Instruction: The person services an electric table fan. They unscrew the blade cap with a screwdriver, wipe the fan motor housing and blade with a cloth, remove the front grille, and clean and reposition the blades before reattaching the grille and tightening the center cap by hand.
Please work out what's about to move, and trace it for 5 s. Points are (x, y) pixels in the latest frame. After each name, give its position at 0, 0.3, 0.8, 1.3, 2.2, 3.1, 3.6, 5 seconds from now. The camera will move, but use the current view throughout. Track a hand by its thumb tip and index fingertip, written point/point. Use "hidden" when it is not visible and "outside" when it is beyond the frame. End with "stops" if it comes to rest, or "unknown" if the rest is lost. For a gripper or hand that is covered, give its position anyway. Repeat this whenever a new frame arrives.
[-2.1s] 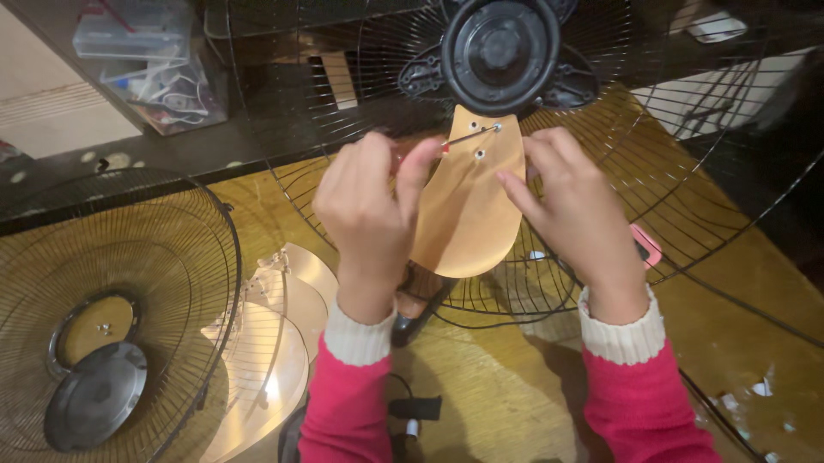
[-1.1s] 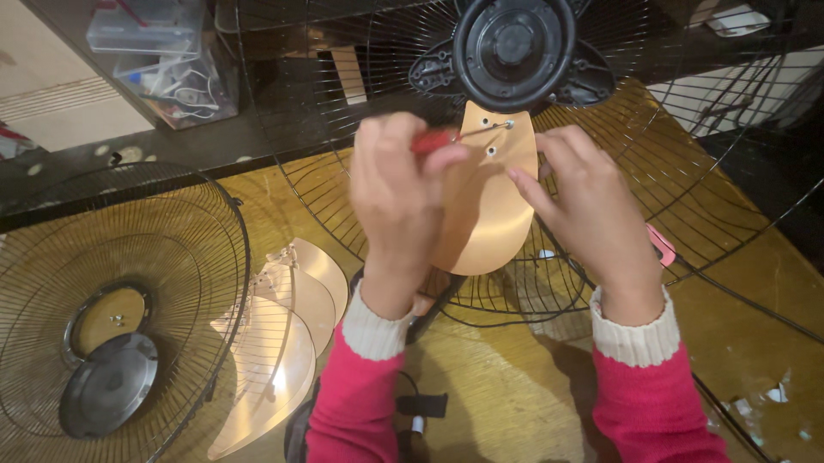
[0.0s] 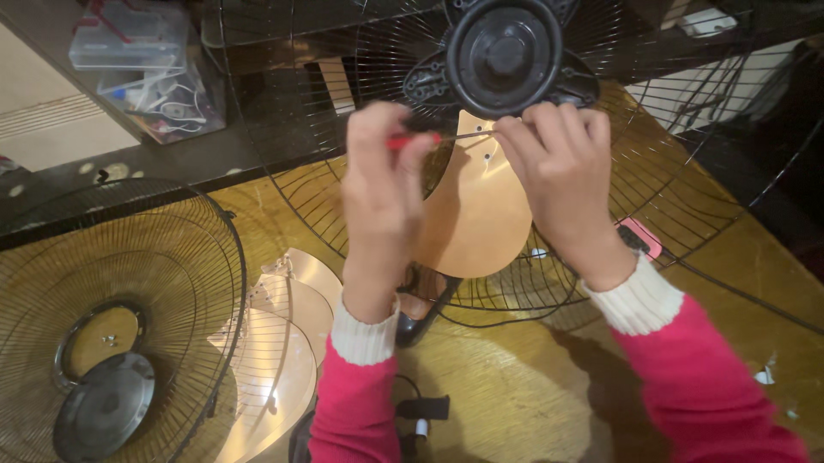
red-handled screwdriver: (425, 139) (447, 156) (429, 171) (442, 190) (443, 155) (413, 151) (395, 160) (686, 303)
left hand: (423, 133)/(402, 103) (468, 172)/(426, 157) (478, 169)/(415, 168) (463, 189)/(411, 204) (431, 199)/(417, 166) (378, 121)/(361, 165) (356, 127)/(350, 167) (674, 320)/(655, 274)
right hand: (496, 142)/(501, 128) (506, 143)/(498, 117) (463, 175)/(454, 146) (444, 189)/(455, 163) (450, 172)/(446, 125) (515, 140)/(517, 115) (490, 141)/(501, 122) (733, 346)/(744, 344)

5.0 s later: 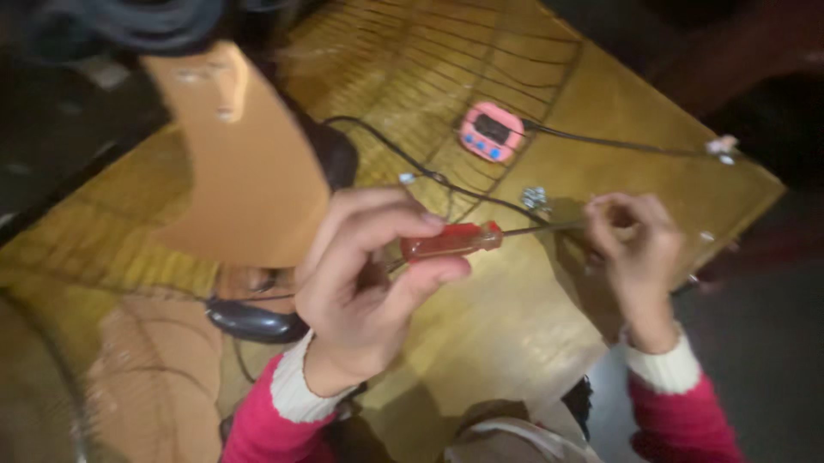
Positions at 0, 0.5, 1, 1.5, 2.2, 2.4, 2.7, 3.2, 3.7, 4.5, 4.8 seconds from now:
red-handled screwdriver: (470, 238) (508, 224) hidden hidden (31, 198) hidden hidden hidden hidden hidden hidden
copper fan blade: (247, 174) (247, 174) (247, 174) (247, 174) (247, 174) (231, 192) (226, 213) (232, 269) (248, 385) outside outside
left hand: (465, 262)/(427, 216) (512, 243)/(513, 190) (481, 242)/(479, 200) (527, 294)/(516, 241) (52, 121)/(70, 110) (134, 110)/(152, 109) (123, 116)/(138, 121) (167, 207)/(89, 213) outside outside outside
right hand: (592, 210)/(600, 204) (548, 218)/(549, 205) (549, 230)/(550, 195) (557, 221)/(560, 191) (210, 136)/(146, 27) (217, 135)/(174, 19) (212, 164)/(177, 44) (336, 237)/(331, 169) (258, 299)/(260, 266) outside/(156, 428) outside

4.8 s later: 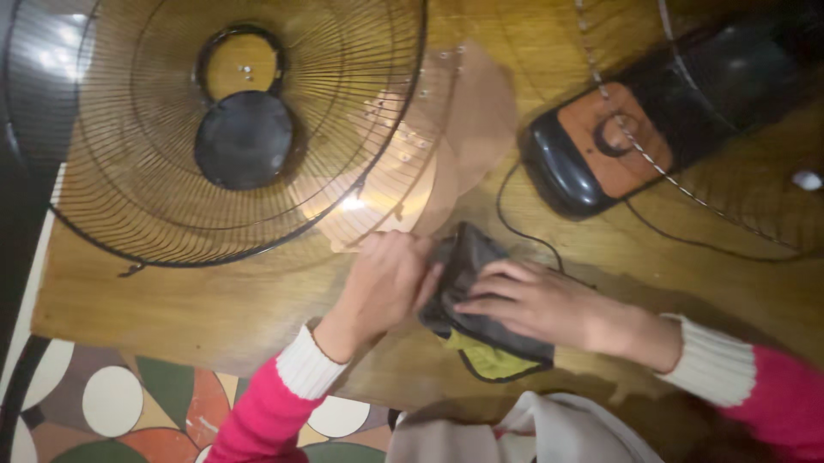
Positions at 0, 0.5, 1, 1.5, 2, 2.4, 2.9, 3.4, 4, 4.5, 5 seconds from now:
red-handled screwdriver: hidden (456, 245) (480, 245) (517, 245) stops
yellow and gray cloth: (487, 309) (725, 301) outside (720, 141) (698, 165) (694, 178) (706, 186) (687, 194) (701, 134) (687, 185) (691, 176)
left hand: (438, 268)/(432, 242) (529, 268)/(544, 232) outside outside outside outside outside outside outside outside outside
right hand: (501, 327)/(460, 306) (798, 317)/outside outside outside outside outside outside outside outside outside outside

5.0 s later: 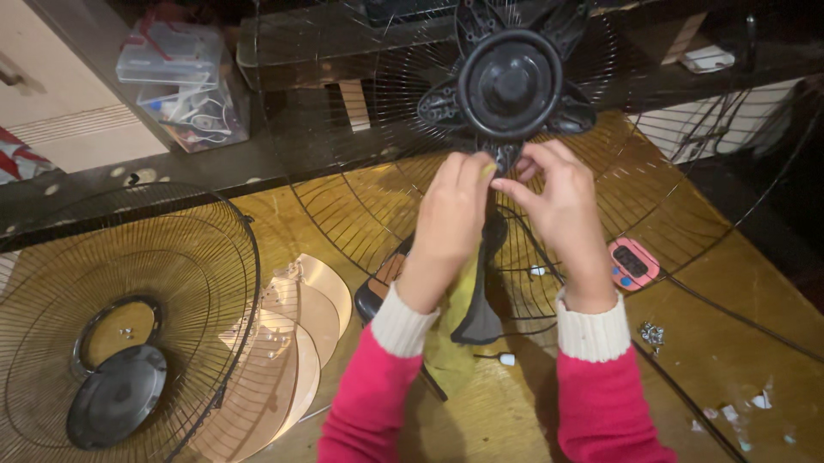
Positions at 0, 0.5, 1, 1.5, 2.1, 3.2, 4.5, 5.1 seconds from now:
yellow and gray cloth: (466, 306) (467, 312) (469, 326) (462, 295) (460, 330) (467, 317) (472, 311) (466, 303)
black five-armed blade hub: (510, 85) (505, 84) (513, 89) (510, 86) (513, 89) (506, 86) (502, 84) (494, 80)
left hand: (488, 174)/(486, 160) (493, 177)/(496, 145) (491, 202)/(498, 159) (467, 181)/(471, 163) (501, 195)/(500, 157) (500, 195)/(502, 154) (495, 179)/(498, 143) (463, 165)/(472, 132)
right hand: (497, 187)/(519, 158) (504, 187)/(569, 88) (559, 144)/(588, 89) (555, 140)/(586, 85) (535, 149)/(585, 96) (553, 149)/(574, 98) (554, 145)/(568, 97) (522, 156)/(557, 99)

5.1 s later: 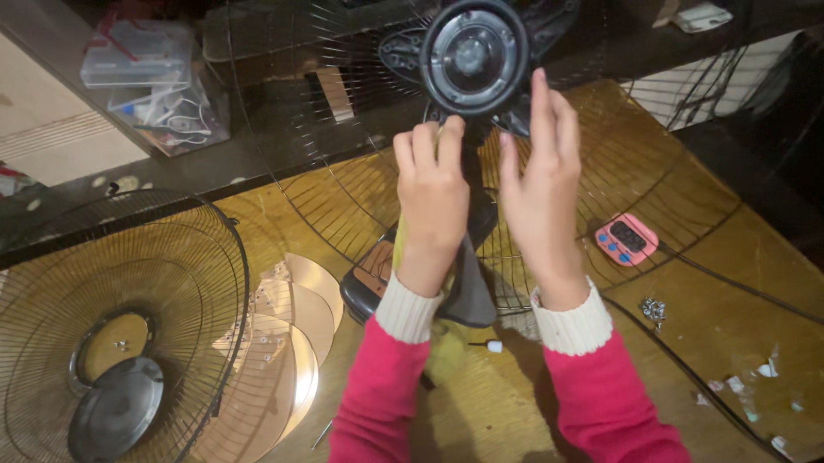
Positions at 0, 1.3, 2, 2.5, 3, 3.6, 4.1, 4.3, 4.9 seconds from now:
yellow and gray cloth: (461, 296) (448, 286) (450, 293) (451, 308) (458, 312) (455, 309) (447, 297) (444, 294) (461, 385)
left hand: (449, 152)/(455, 115) (421, 166)/(430, 126) (428, 178)/(438, 140) (457, 172)/(445, 133) (453, 180)/(441, 138) (465, 178)/(456, 134) (432, 196)/(440, 165) (447, 175)/(447, 152) (508, 389)/(507, 385)
right hand: (510, 138)/(543, 73) (511, 136)/(545, 70) (512, 140)/(546, 75) (514, 139)/(546, 71) (514, 139)/(544, 74) (514, 137)/(545, 72) (513, 136)/(544, 71) (512, 136)/(543, 71) (527, 145)/(551, 80)

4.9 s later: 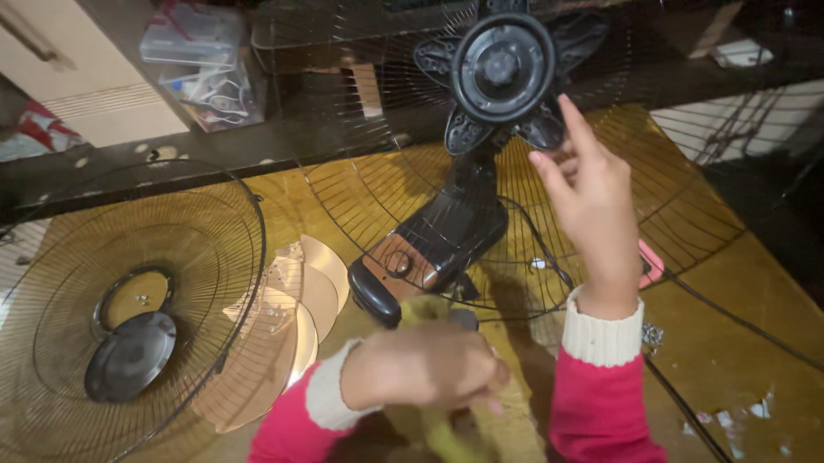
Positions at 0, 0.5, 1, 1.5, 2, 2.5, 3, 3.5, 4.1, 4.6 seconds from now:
black five-armed blade hub: (502, 69) (523, 55) (519, 66) (526, 74) (526, 68) (511, 66) (521, 66) (513, 72) (503, 68) (504, 71)
black center cap nut: (500, 67) (504, 49) (509, 58) (513, 67) (517, 63) (500, 58) (514, 58) (501, 67) stops
left hand: (485, 388)/(486, 385) (537, 26)/(481, 64) (531, 50)/(482, 61) (530, 57)/(493, 59) (527, 36)/(496, 75) (506, 38)/(478, 61) (543, 48)/(492, 55) (522, 73)/(483, 55) (487, 71)/(421, 7) (449, 75)/(417, 32)
right hand: (534, 157)/(563, 97) (554, 132)/(555, 98) (555, 138)/(553, 100) (579, 136)/(572, 94) (578, 129)/(580, 102) (545, 126)/(553, 104) (562, 122)/(565, 99) (554, 125)/(559, 103) (561, 127)/(568, 100) (569, 126)/(571, 98)

